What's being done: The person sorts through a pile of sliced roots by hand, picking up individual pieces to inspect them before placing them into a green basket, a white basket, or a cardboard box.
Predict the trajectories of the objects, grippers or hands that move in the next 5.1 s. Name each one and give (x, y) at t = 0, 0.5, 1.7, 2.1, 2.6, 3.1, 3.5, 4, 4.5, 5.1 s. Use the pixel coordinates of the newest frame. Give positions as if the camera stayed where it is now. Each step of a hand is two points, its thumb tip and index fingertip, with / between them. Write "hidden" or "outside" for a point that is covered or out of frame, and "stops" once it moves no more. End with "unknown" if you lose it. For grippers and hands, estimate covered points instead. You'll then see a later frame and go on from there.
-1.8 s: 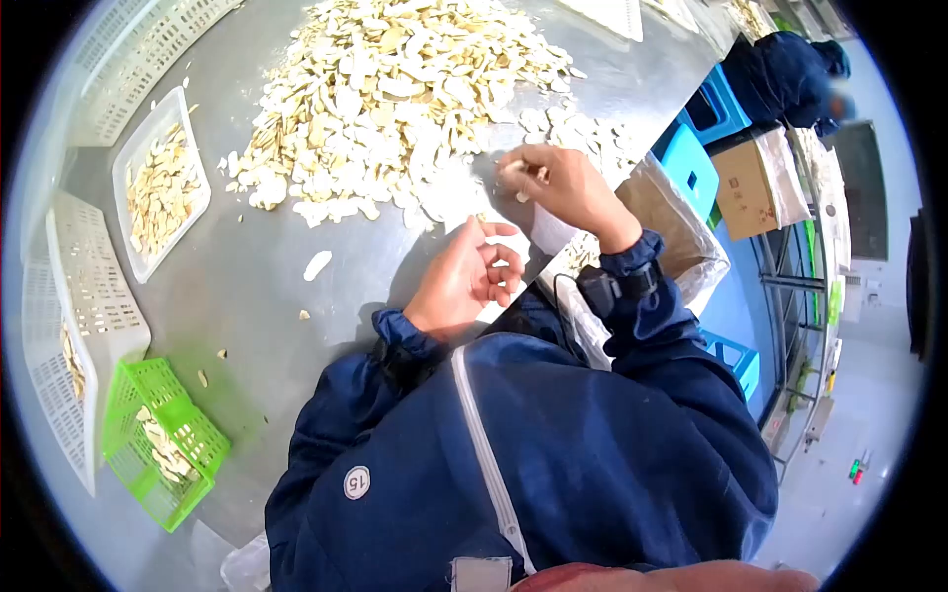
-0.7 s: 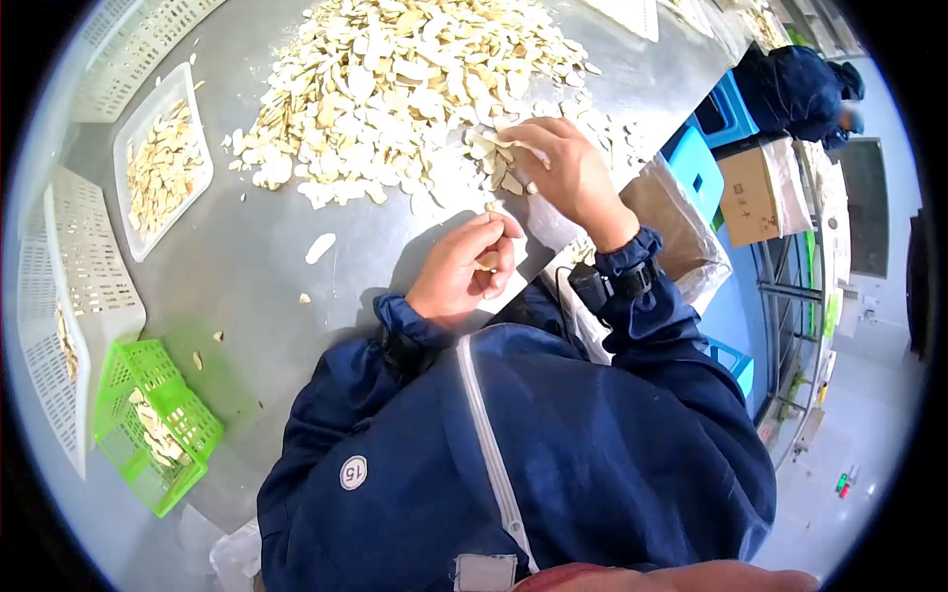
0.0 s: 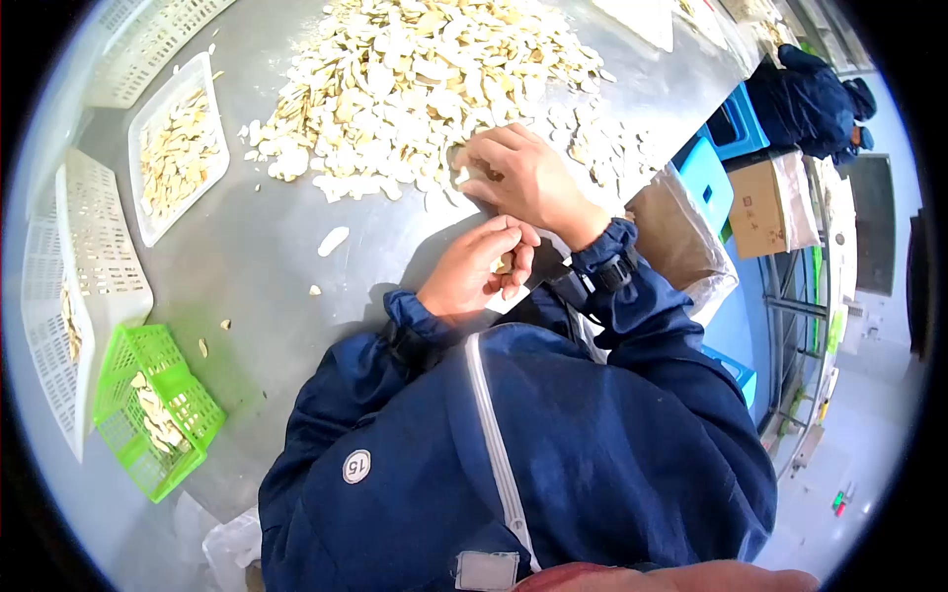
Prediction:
small white root slice: (461, 175) (516, 211) hidden hidden hidden hidden hidden hidden hidden hidden
batch of small root slices: (603, 145) (603, 145) (567, 155) (600, 147) (600, 147) (600, 147) (604, 147) (623, 163) (617, 202) hidden
left hand: (515, 230)/(531, 241) (508, 216)/(512, 219) (514, 223)/(529, 240) (515, 224)/(529, 236) (508, 219)/(528, 206) (431, 191)/(463, 190) (476, 199)/(499, 208) (479, 200)/(499, 209) (479, 200)/(497, 208) (495, 212)/(513, 225)
right hand: (466, 182)/(468, 162) (523, 210)/(516, 195) (581, 151)/(576, 129) (544, 205)/(543, 194) (549, 186)/(546, 174) (504, 236)/(494, 214) (570, 165)/(572, 146) (628, 173)/(630, 145) (637, 186)/(642, 171) (541, 172)/(538, 153)

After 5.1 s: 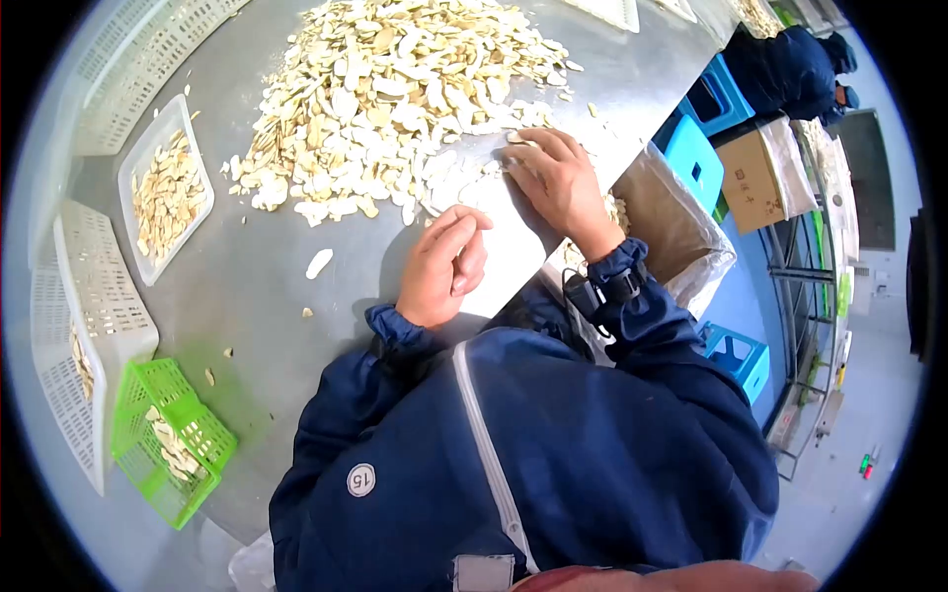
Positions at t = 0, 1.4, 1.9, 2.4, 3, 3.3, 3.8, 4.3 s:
left hand: (467, 218)/(486, 228) (517, 274)/(520, 309) (536, 317)/(531, 337) (518, 267)/(523, 293) (509, 251)/(520, 278) (510, 257)/(517, 283) (506, 252)/(520, 275) (474, 215)/(482, 220)
right hand: (512, 172)/(507, 153) (359, 210)/(351, 190) (406, 263)/(369, 244) (574, 156)/(570, 143) (538, 147)/(531, 131) (493, 161)/(479, 136) (500, 200)/(492, 183) (487, 231)/(483, 211)

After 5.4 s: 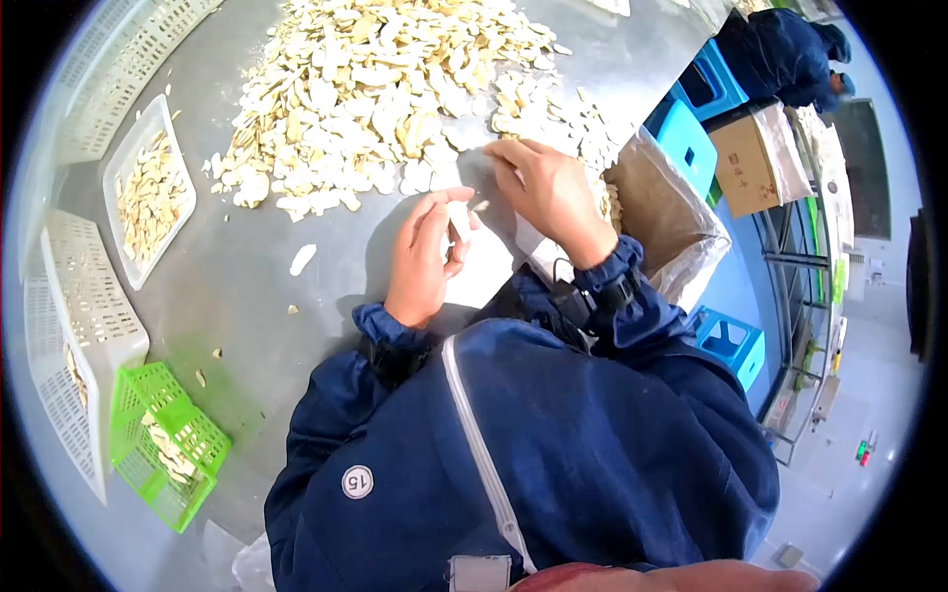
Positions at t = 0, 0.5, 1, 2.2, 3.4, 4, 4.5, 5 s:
handful of pale root slices: (458, 222) hidden hidden (467, 254) (469, 262) (474, 263) stops
yellowish root slice: hidden (481, 157) (468, 174) hidden hidden hidden hidden hidden
left hand: (440, 199)/(471, 194) (453, 205)/(470, 218) (467, 215)/(479, 217) (459, 207)/(496, 221) (483, 236)/(497, 238) (486, 239)/(502, 241) stops
right hand: (498, 166)/(492, 153) (500, 156)/(488, 148) (480, 170)/(486, 159) (494, 196)/(494, 180) (495, 96)/(494, 86) (465, 101)/(469, 94) (311, 163)/(289, 144) (570, 163)/(560, 147)

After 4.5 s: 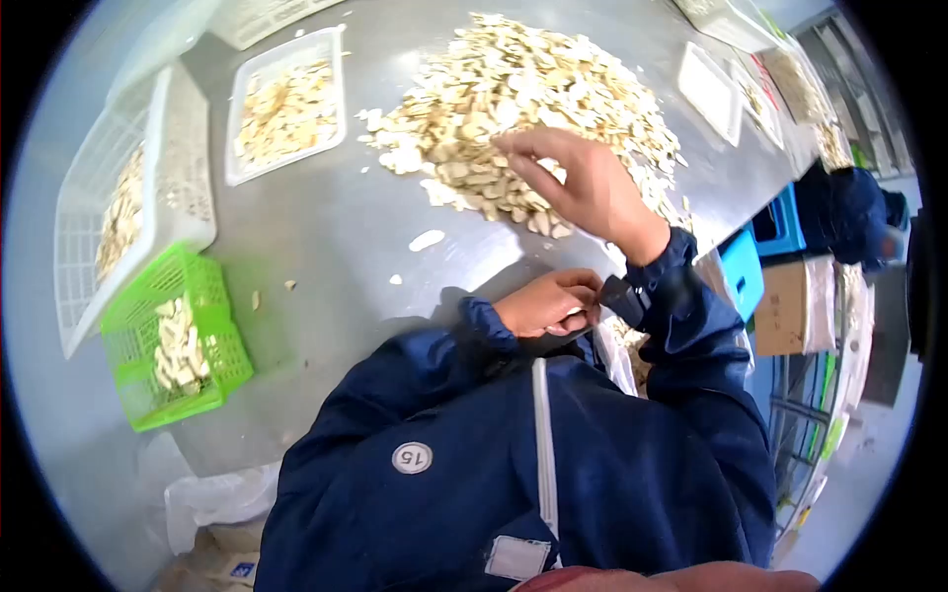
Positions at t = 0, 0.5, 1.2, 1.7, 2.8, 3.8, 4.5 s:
handful of pale root slices: (572, 314) (574, 310) (577, 309) hidden (567, 276) (576, 318) (577, 310)
left hand: (593, 299)/(604, 303) (593, 295)/(602, 302) (595, 296)/(604, 302) (595, 314)/(602, 323) (563, 233)/(595, 260) (601, 300)/(601, 321) (598, 286)/(606, 309)
right hand: (516, 165)/(500, 140) (666, 254)/(663, 239) (633, 208)/(624, 197) (533, 176)/(513, 153) (610, 248)/(606, 225) (629, 219)/(622, 203) (622, 230)/(620, 211)

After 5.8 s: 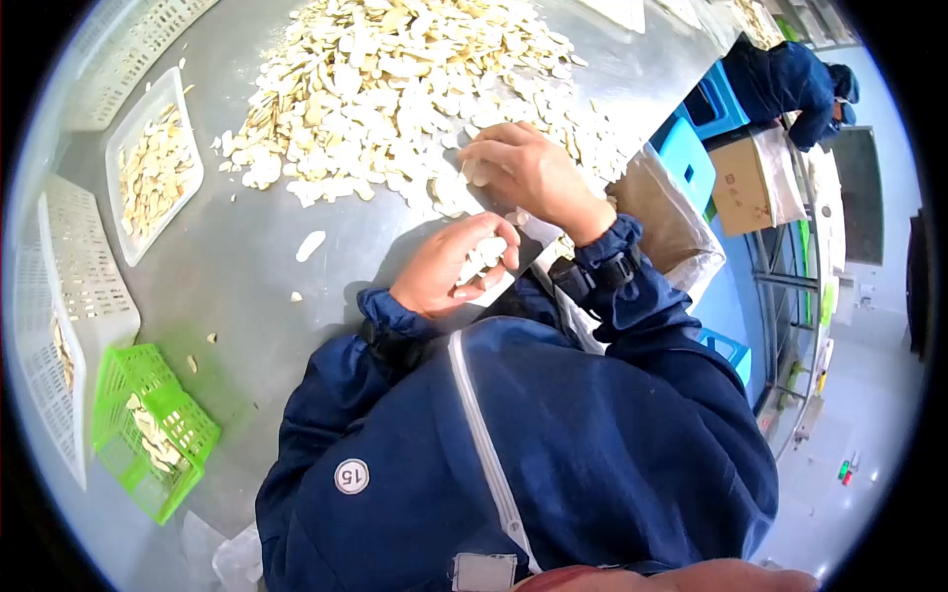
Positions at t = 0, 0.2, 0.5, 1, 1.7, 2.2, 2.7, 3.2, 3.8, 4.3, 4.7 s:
handful of pale root slices: (481, 259) (480, 257) (483, 261) (492, 291) (490, 281) (481, 256) (502, 311) (494, 289) (494, 302) (502, 310) (512, 311)
narrow yellowish root slice: hidden hidden hidden hidden hidden hidden hidden hidden (433, 169) (239, 127) hidden
left hand: (489, 215)/(513, 242) (481, 206)/(510, 242) (491, 212)/(514, 243) (515, 275)/(526, 283) (512, 251)/(523, 269) (482, 205)/(512, 240) (529, 293)/(529, 317) (518, 261)/(525, 288) (523, 277)/(526, 308) (519, 299)/(526, 313) (536, 295)/(533, 321)
right hand: (478, 169)/(466, 155) (488, 167)/(486, 153) (460, 186)/(452, 160) (461, 191)/(464, 177) (483, 181)/(483, 162) (467, 173)/(464, 155) (425, 235)/(409, 224) (534, 240)/(522, 215) (442, 173)/(438, 161) (241, 133)/(255, 124) (428, 158)/(404, 149)

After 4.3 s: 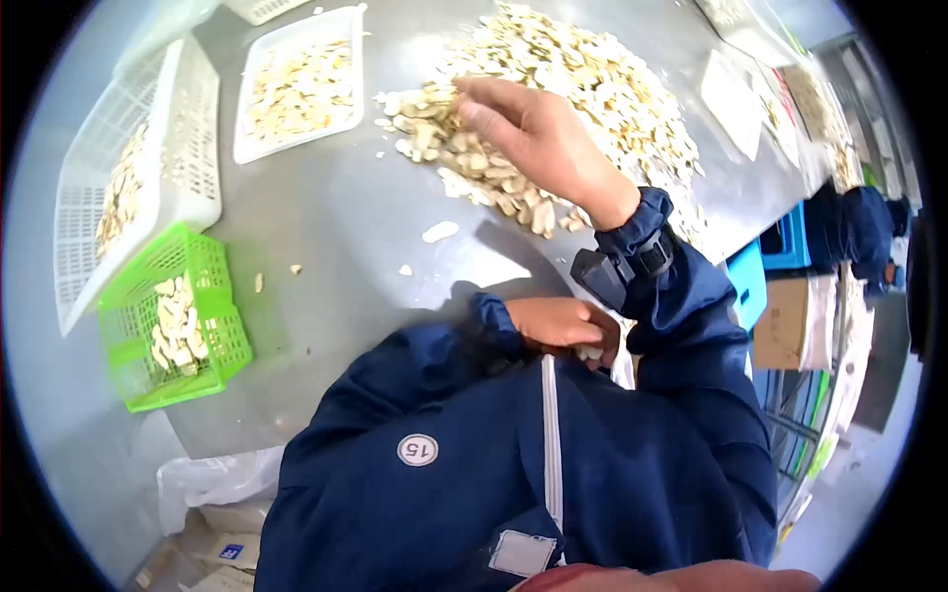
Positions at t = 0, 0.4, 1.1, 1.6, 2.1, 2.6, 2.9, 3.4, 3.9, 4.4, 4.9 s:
handful of pale root slices: (588, 352) (595, 356) (587, 347) (586, 317) (587, 338) (585, 333) (587, 326) (589, 301) (586, 307) stops
batch of small root slices: (690, 234) (690, 234) (690, 234) (690, 234) (690, 234) (690, 230) (714, 242) (714, 242) (711, 244) (690, 258) hidden
left hand: (607, 347)/(604, 362) (622, 349)/(607, 370) (615, 337)/(601, 360) (612, 295)/(612, 321) (616, 323)/(608, 347) (612, 319)/(609, 341) (612, 308)/(611, 331) (607, 266)/(615, 294) (606, 277)/(610, 298) (608, 281)/(610, 300) (608, 285)/(611, 302)
right hand: (467, 107)/(466, 105) (579, 206)/(565, 189) (569, 233)/(563, 218) (622, 229)/(616, 212) (592, 247)/(589, 231) (684, 258)/(687, 246) (662, 258)/(662, 243) (627, 270)/(630, 248) (702, 235)/(713, 220) (693, 250)/(700, 239) (645, 212)/(636, 197)

